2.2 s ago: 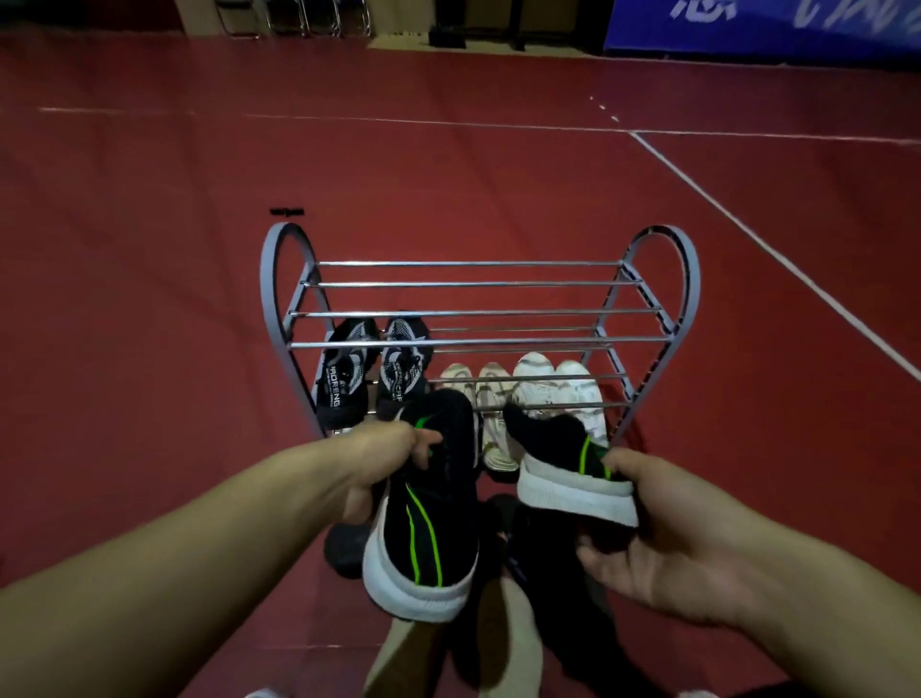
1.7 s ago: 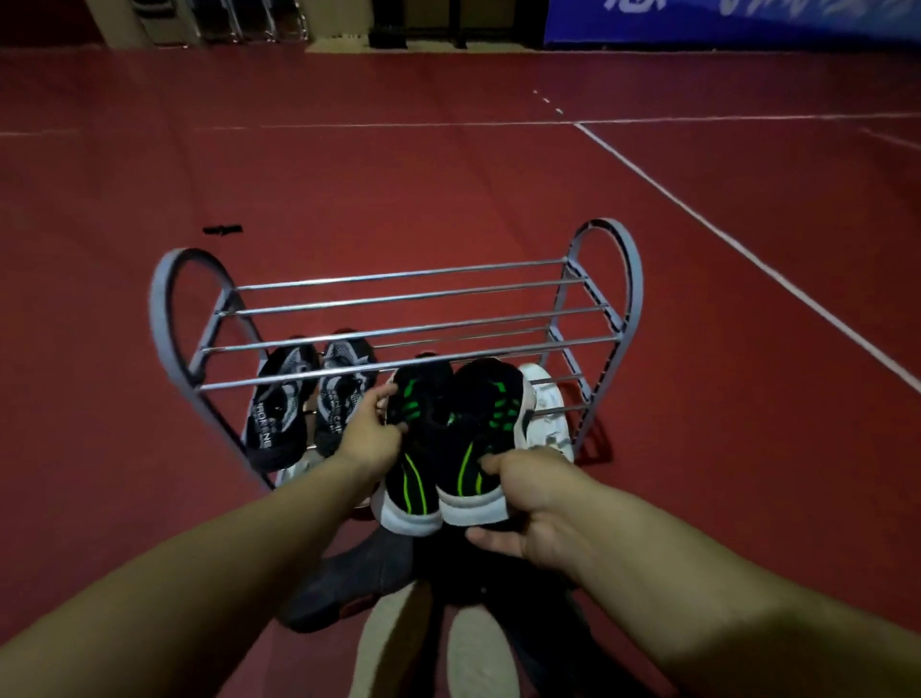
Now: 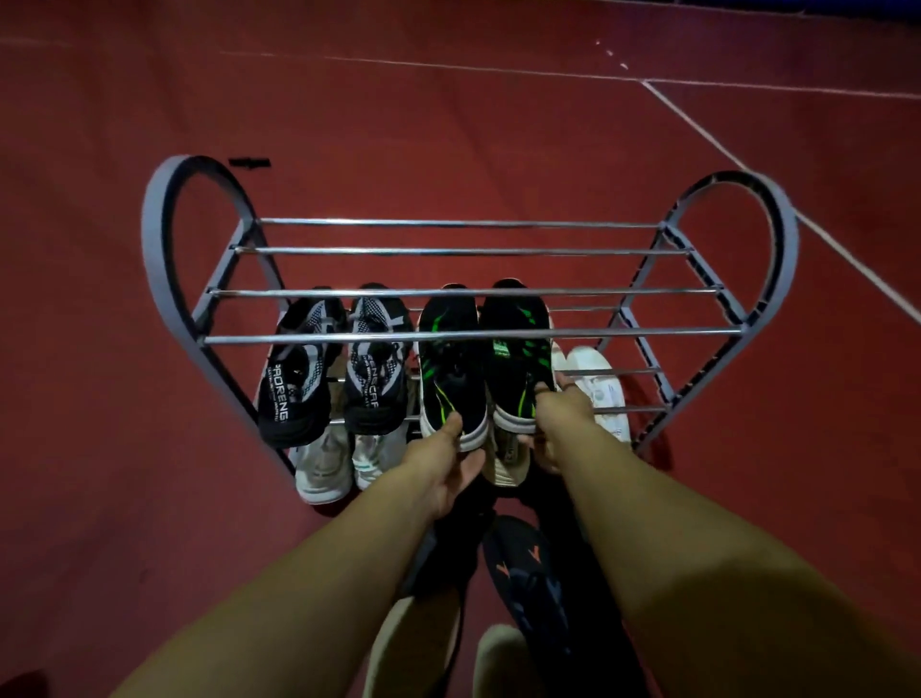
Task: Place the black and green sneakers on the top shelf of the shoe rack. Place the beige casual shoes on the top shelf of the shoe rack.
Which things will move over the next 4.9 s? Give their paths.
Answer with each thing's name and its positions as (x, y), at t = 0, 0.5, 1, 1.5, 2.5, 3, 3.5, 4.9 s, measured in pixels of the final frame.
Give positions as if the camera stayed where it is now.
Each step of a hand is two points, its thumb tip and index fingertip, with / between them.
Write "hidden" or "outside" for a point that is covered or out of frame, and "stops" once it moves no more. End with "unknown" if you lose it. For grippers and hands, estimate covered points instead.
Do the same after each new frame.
beige casual shoe: (413, 648) (413, 648) outside outside (444, 666) outside (373, 696) (588, 424)
beige casual shoe: (507, 665) (507, 665) outside outside (494, 675) (493, 677) outside (666, 385)
left hand: (462, 419)/(468, 432) (409, 439)/(449, 466) outside/(358, 686) outside (426, 640)/(449, 688) outside outside (601, 451)/(601, 417)
right hand: (541, 383)/(548, 375) (596, 427)/(605, 431) unknown

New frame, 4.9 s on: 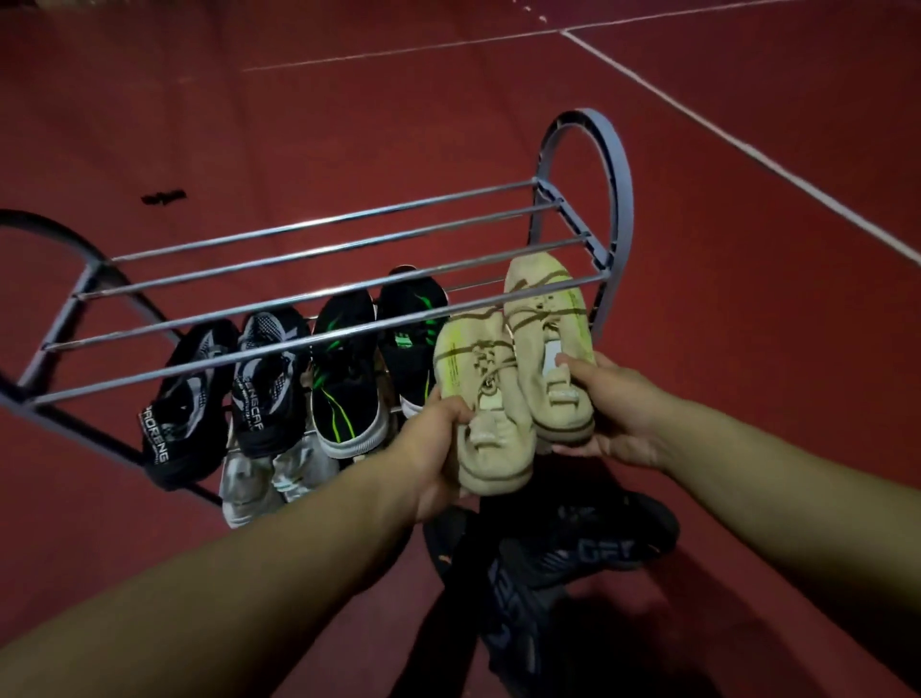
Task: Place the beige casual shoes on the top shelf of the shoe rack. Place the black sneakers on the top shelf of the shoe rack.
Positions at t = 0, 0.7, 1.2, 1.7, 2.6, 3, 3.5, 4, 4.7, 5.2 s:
beige casual shoe: (484, 400) (470, 330) stops
beige casual shoe: (550, 345) (548, 336) (542, 318) stops
black sneaker with orange marks and grey lettering: (489, 597) (489, 597) (489, 597) (489, 597) (485, 591) (487, 620) (225, 671) outside (47, 519) (18, 472)
black sneaker with orange marks and grey lettering: (593, 540) (593, 540) (593, 540) (593, 540) (588, 540) (595, 547) (485, 539) (87, 595) hidden outside
left hand: (479, 428)/(489, 391) (529, 357)/(491, 315) (506, 398)/(497, 365) (515, 386)/(502, 350) (549, 612)/(496, 540) (527, 630)/(504, 639) (283, 587)/(293, 589) outside/(73, 560) outside/(185, 436) (55, 507)/(80, 424)
right hand: (556, 359)/(551, 359) (581, 357)/(560, 381) (569, 331)/(563, 363) (577, 359)/(572, 388) (584, 556)/(580, 530) (594, 566)/(577, 533) (540, 539)/(519, 545) outside (86, 521)/outside (150, 454)/(176, 415)

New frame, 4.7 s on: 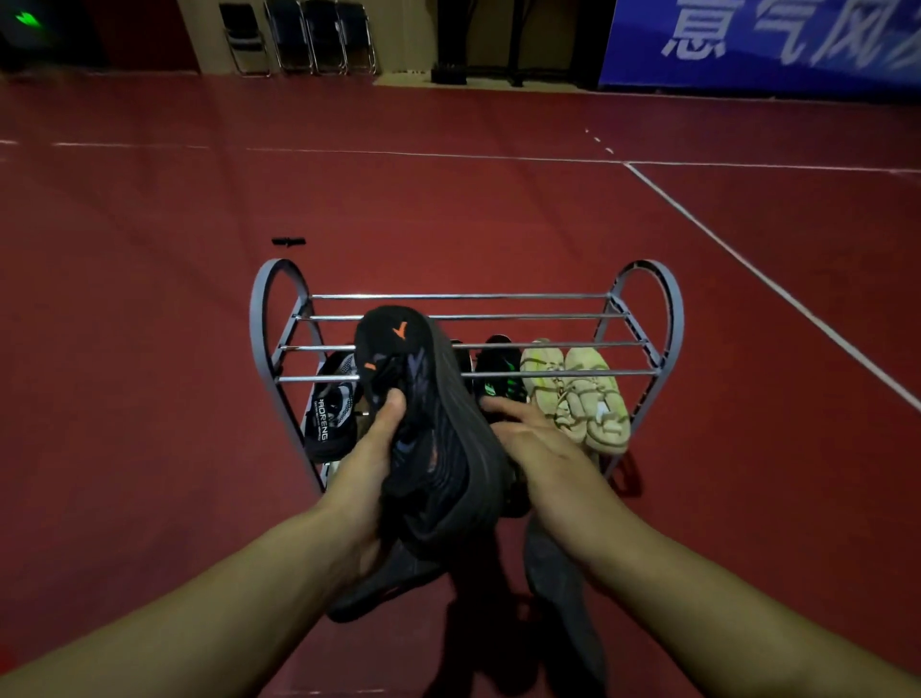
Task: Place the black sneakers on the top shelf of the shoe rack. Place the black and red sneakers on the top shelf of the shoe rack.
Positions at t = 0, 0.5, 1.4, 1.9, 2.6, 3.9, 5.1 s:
black sneaker with orange marks and grey lettering: (426, 427) (391, 408) (337, 370) (342, 327) (316, 339) stops
black sneaker with orange marks and grey lettering: (507, 468) (476, 368) (427, 366) (420, 353) (392, 330) stops
left hand: (410, 387)/(449, 410) (386, 431)/(396, 395) (356, 386)/(369, 407) (335, 366)/(344, 368) (313, 354)/(327, 373) (396, 530)/(398, 526) unknown
right hand: (483, 422)/(445, 458) (494, 406)/(477, 396) (424, 390)/(430, 393) (416, 382)/(419, 382) (402, 361)/(418, 347) unknown

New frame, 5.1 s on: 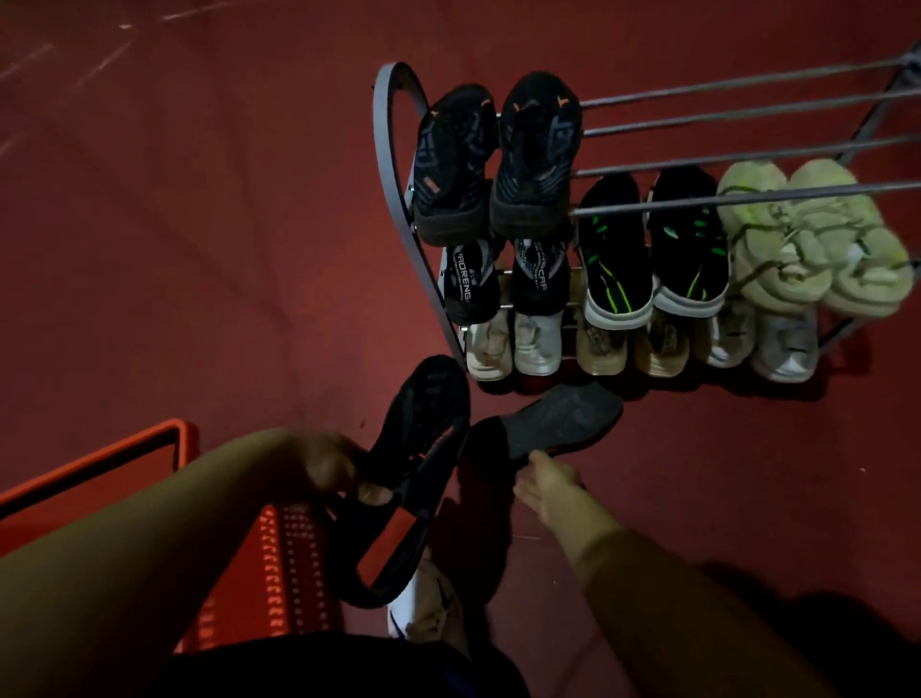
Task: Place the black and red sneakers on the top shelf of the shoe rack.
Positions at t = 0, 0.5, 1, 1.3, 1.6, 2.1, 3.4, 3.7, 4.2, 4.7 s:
black sneaker with red heel tab: hidden hidden (415, 450) (473, 379) (601, 259) (702, 159) (809, 82) (841, 57) (680, 56) (676, 71)
black sneaker with red heel tab: (544, 427) (549, 416) (554, 573) (735, 477) outside outside outside outside outside (782, 69)
right hand: (529, 457)/(528, 467) (532, 411)/(539, 435) (528, 528)/(546, 533) (645, 403)/(662, 412) (854, 189)/(826, 213) (891, 100)/(872, 122) outside outside (892, 111)/(887, 109) (800, 146)/(793, 141)

